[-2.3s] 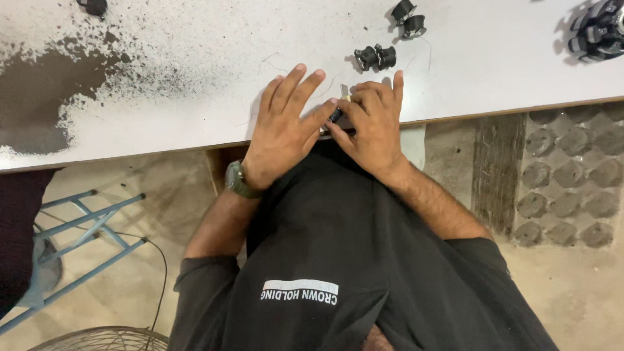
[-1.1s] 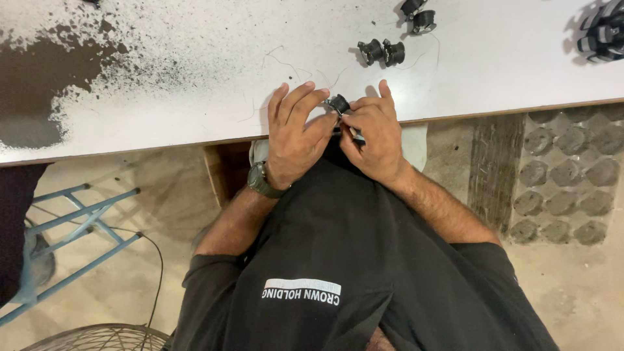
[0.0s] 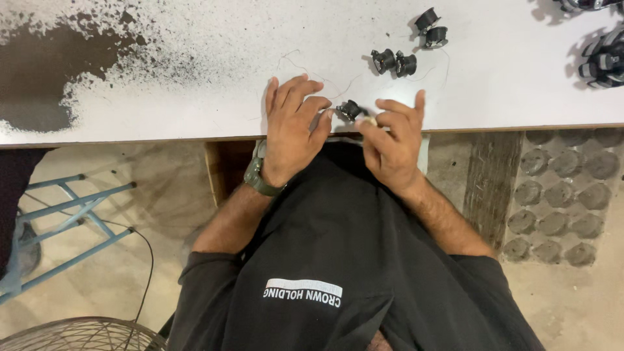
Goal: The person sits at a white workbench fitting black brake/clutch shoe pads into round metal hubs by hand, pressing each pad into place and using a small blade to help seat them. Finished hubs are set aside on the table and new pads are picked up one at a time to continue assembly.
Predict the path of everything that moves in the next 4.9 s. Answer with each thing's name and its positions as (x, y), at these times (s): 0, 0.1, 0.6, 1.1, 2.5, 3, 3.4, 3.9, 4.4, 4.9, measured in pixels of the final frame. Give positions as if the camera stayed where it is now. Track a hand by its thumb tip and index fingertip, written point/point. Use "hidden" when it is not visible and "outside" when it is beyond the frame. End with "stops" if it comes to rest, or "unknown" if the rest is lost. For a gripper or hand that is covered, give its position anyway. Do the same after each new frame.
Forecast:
small blade with taped handle: (369, 117) (376, 101) (362, 99) (359, 101) (367, 144) (378, 112) (367, 67) (392, 120) (378, 99) (366, 75)
black spool-shaped part: (348, 111) (349, 111) (345, 112) (344, 112) (353, 113) (407, 23) stops
black spool-shaped part: hidden hidden hidden hidden hidden hidden hidden (267, 61) (312, 93) (329, 103)
left hand: (330, 114)/(328, 107) (334, 111)/(330, 105) (333, 116)/(332, 105) (325, 119)/(325, 115) (344, 123)/(338, 118) unknown
right hand: (364, 125)/(358, 121) (363, 126)/(363, 112) (344, 125)/(354, 108) (341, 126)/(352, 110) (358, 132)/(359, 127) (379, 108)/(386, 99) (357, 75)/(362, 57) (384, 126)/(391, 118) (379, 114)/(377, 107) (349, 110)/(353, 87)

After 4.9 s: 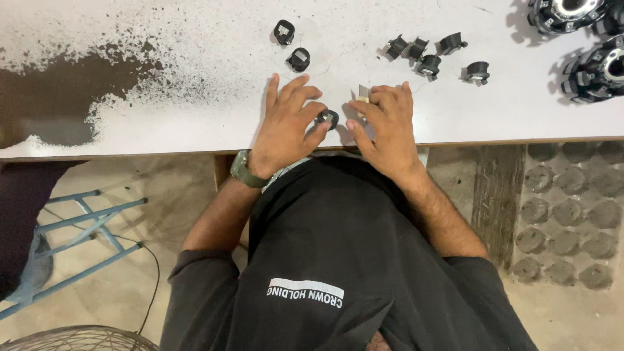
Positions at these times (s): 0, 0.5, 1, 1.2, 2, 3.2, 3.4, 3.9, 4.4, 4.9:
small blade with taped handle: (363, 95) (368, 112) (382, 120) (374, 119) (367, 158) (362, 163) (360, 167) (361, 141) (362, 114) (361, 119)
black spool-shaped part: (328, 120) (353, 127) (356, 133) (356, 132) (352, 130) (346, 130) (346, 130) (346, 130) (347, 133) (346, 137)
left hand: (328, 128)/(325, 109) (341, 136)/(343, 126) (341, 142)/(350, 123) (344, 139)/(346, 132) (344, 143)/(343, 138) (338, 140)/(335, 137) (338, 141)/(337, 139) (333, 139)/(330, 125) (332, 138)/(337, 131) (327, 144)/(329, 140)
right hand: (348, 126)/(350, 105) (352, 142)/(360, 122) (356, 151)/(368, 131) (354, 144)/(364, 126) (359, 151)/(363, 146) (353, 154)/(356, 150) (352, 154)/(353, 153) (359, 148)/(353, 145) (352, 144)/(356, 126) (347, 150)/(355, 134)

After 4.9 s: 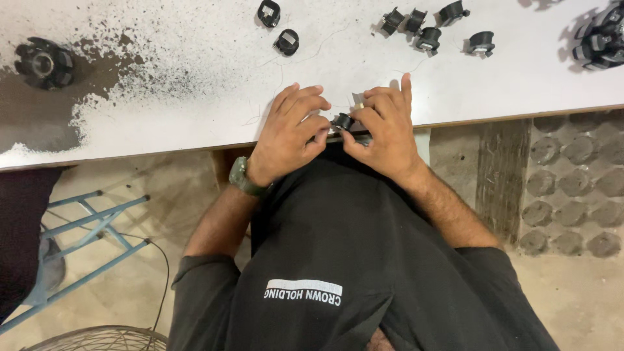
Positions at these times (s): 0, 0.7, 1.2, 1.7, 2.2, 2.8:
small blade with taped handle: (358, 101) (361, 100) (369, 150) (369, 152) (429, 80) (363, 94)
black spool-shaped part: (392, 21) (392, 21) (392, 21) (392, 21) (392, 21) (335, 104)
black spool-shaped part: (343, 122) (345, 120) (353, 124) (354, 124) (426, 69) (445, 53)
left hand: (324, 131)/(325, 127) (328, 127)/(325, 123) (340, 131)/(335, 129) (342, 131)/(336, 130) (381, 75)/(368, 33) (352, 99)/(336, 92)
right hand: (346, 135)/(353, 118) (349, 134)/(357, 116) (359, 142)/(361, 136) (358, 141)/(359, 137) (423, 93)/(429, 80) (345, 124)/(358, 102)

